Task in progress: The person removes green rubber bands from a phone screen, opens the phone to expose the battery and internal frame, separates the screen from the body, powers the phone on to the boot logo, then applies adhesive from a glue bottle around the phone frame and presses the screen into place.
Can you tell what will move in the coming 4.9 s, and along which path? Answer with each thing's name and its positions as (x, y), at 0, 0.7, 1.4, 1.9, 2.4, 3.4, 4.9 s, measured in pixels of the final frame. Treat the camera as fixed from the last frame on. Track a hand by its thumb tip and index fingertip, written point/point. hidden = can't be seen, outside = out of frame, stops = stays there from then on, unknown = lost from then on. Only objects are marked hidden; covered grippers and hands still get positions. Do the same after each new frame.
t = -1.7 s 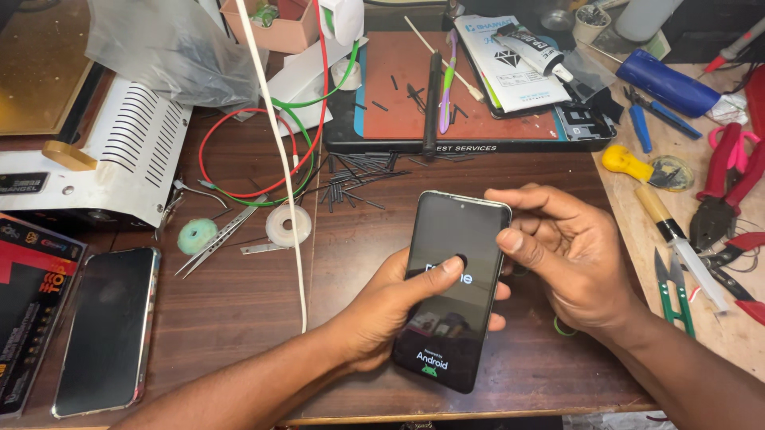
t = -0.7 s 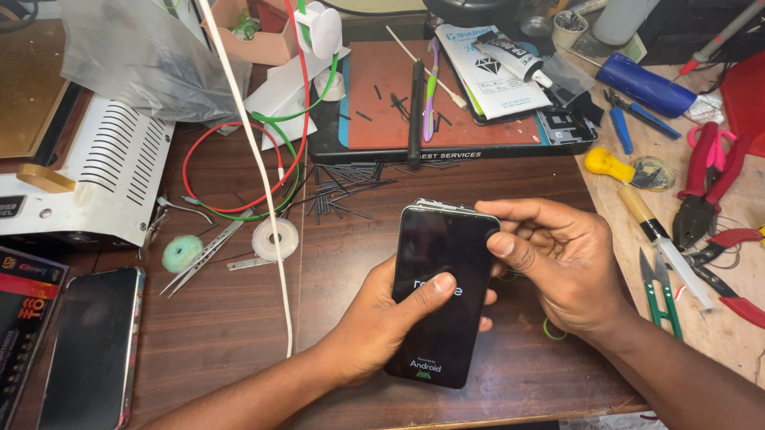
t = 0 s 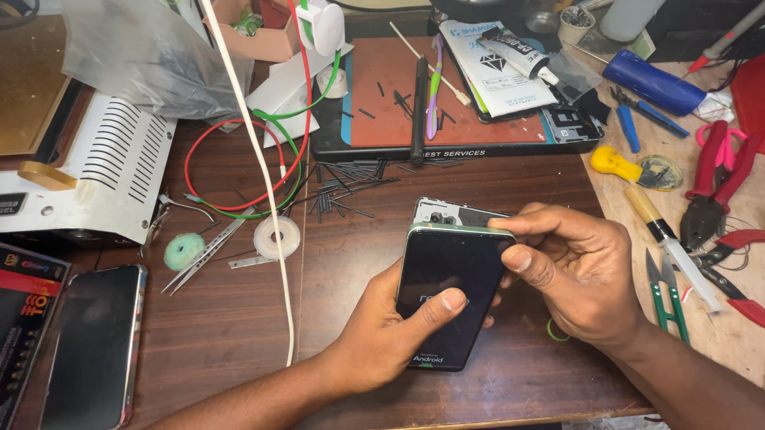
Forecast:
green-framed realme smartphone: (449, 299) (454, 302) (454, 329) (435, 333) (436, 345) (435, 356) (438, 362)
white and black glue tube: (516, 51) (516, 51) (516, 51) (516, 51) (522, 46) (478, 306) (475, 308)
small white glue cap: (549, 76) (549, 76) (549, 76) (549, 76) (541, 149) (522, 334) (550, 357)
left hand: (460, 295)/(478, 267) (460, 313)/(469, 283) (461, 328)/(477, 283) (455, 318)/(469, 287) (462, 341)/(480, 306) (408, 305)/(457, 284) (401, 294)/(450, 272)
right hand: (513, 257)/(498, 229) (521, 275)/(506, 243) (523, 278)/(502, 251) (575, 123)/(563, 105) (550, 56)/(556, 26) (541, 344)/(542, 335) (574, 365)/(589, 352)

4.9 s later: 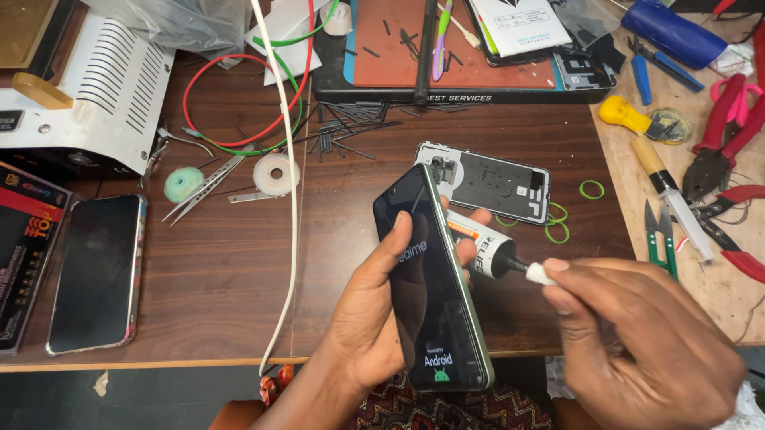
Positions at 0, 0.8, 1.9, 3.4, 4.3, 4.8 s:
green-framed realme smartphone: (432, 282) (427, 261) (444, 291) (451, 310) (454, 315) (455, 317)
white and black glue tube: (471, 242) (464, 234) (681, 281) (633, 245) (653, 251) (654, 253)
small white glue cap: (540, 274) (540, 292) stops
left hand: (398, 214)/(448, 199) (398, 199)/(450, 207) (464, 287)/(475, 290) (469, 295)/(475, 296) (476, 299)/(481, 304) (478, 301)/(485, 308)
right hand: (564, 284)/(579, 272) (555, 229)/(537, 205) (704, 279)/(713, 231) (605, 252)/(651, 202) (599, 249)/(644, 212) (588, 241)/(630, 209)

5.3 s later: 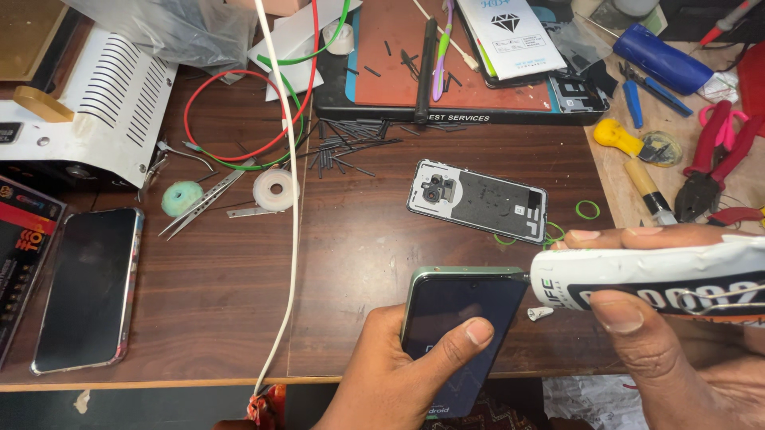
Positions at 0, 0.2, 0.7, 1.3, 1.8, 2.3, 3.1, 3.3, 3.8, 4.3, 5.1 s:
white and black glue tube: (655, 283) (654, 284) (653, 282) (662, 279) (676, 277) (721, 279) (626, 316) (607, 311) (599, 307) stops
left hand: (482, 325)/(487, 328) (483, 326)/(487, 330) (483, 328)/(487, 330) (479, 326)/(485, 331) (481, 326)/(485, 330) (476, 336)/(477, 334) (484, 345)/(489, 340) (482, 341)/(489, 337) (482, 340)/(487, 345) (486, 345)/(490, 357) (490, 351)/(491, 361)
right hand: (594, 281)/(629, 247) (590, 278)/(624, 245) (585, 274)/(614, 247) (596, 277)/(621, 249) (609, 280)/(641, 243) (729, 277)/(724, 228) (630, 294)/(590, 259) (574, 317)/(613, 264) (564, 310)/(605, 262) (565, 312)/(602, 258) (561, 312)/(596, 258)

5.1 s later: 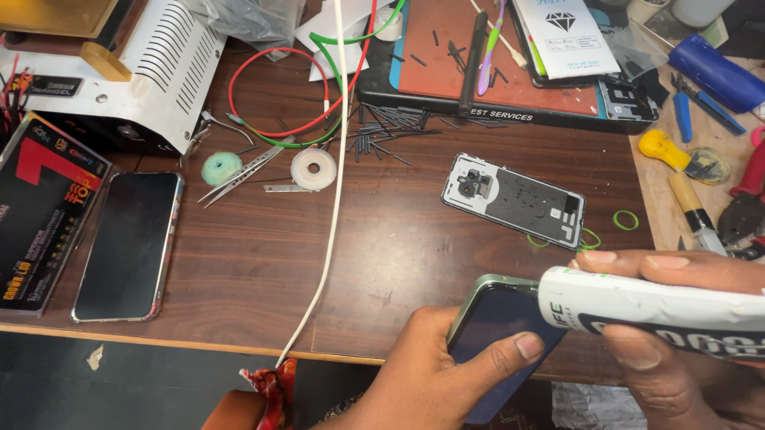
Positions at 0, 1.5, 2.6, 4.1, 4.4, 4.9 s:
green-framed realme smartphone: (502, 344) (525, 351) (541, 355) (509, 347) (497, 333) (496, 326)
white and black glue tube: (662, 313) (684, 323) hidden (709, 268) (707, 264) (680, 250)
left hand: (530, 345)/(525, 357) (550, 384)/(534, 375) (561, 388)/(541, 375) (525, 352)/(534, 339) (519, 320)/(533, 315) (517, 309)/(525, 306)
right hand: (618, 312)/(661, 261) (681, 337)/(705, 282) outside (731, 277)/(698, 262) (726, 280)/(694, 264) (720, 272)/(686, 250)

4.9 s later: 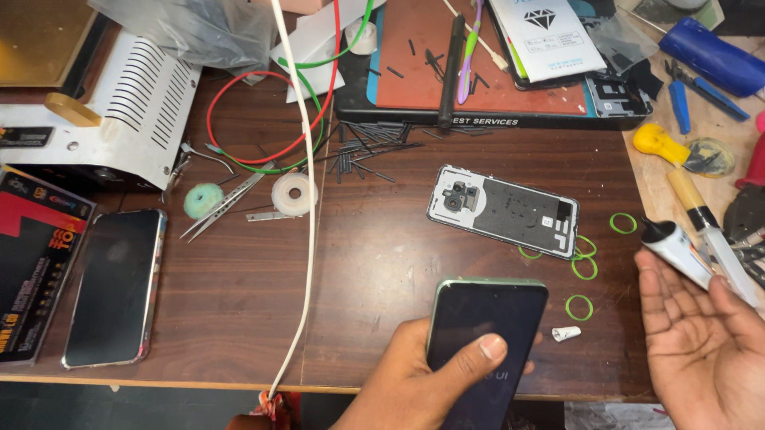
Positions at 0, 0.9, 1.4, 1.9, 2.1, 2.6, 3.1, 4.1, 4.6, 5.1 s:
green-framed realme smartphone: (482, 356) (447, 321) (465, 382) (459, 387) (461, 388) (477, 390) (472, 390) (482, 392) (482, 399) (477, 397)
white and black glue tube: (681, 254) (632, 275) stops
left hand: (499, 340)/(513, 331) (379, 242)/(484, 261) (414, 293)/(511, 331) (416, 292)/(516, 326) (418, 293)/(518, 325) (423, 299)/(521, 343) (425, 298)/(522, 338) (425, 312)/(512, 336) (405, 324)/(503, 346) (394, 322)/(454, 329)
right hand: (724, 279)/(687, 253) (729, 285)/(651, 285) (639, 392)/(469, 275) (649, 427)/(488, 290) outside/(487, 293) (690, 349)/(523, 281) (653, 428)/(544, 270) (763, 248)/(617, 223) (544, 346)/(530, 277) (502, 407)/(483, 355)

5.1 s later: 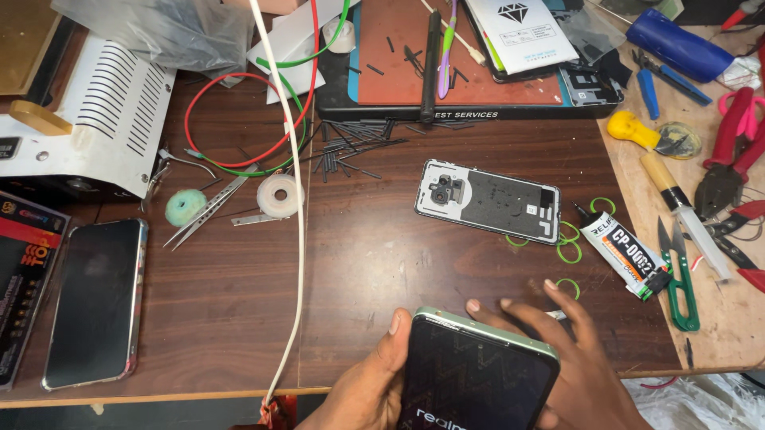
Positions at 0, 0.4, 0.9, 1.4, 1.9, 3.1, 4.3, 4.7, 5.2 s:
green-framed realme smartphone: (475, 385) (471, 383) (473, 389) (451, 348) (449, 290) (434, 271) (432, 280) (429, 280) (439, 281)
left hand: (388, 316)/(448, 320) (394, 308)/(446, 308) (400, 314)/(485, 331) (376, 264)/(490, 278) (363, 220)/(475, 228) (371, 229)/(461, 224) (369, 234)/(461, 234) (368, 234)/(460, 239) (377, 234)/(469, 237)
right hand: (499, 393)/(478, 343) (526, 396)/(532, 368) (603, 329)/(620, 282) (603, 301)/(620, 282) (530, 366)/(490, 351) (483, 358)/(493, 343) (544, 340)/(546, 353) (554, 350)/(550, 357) (552, 346)/(547, 355)

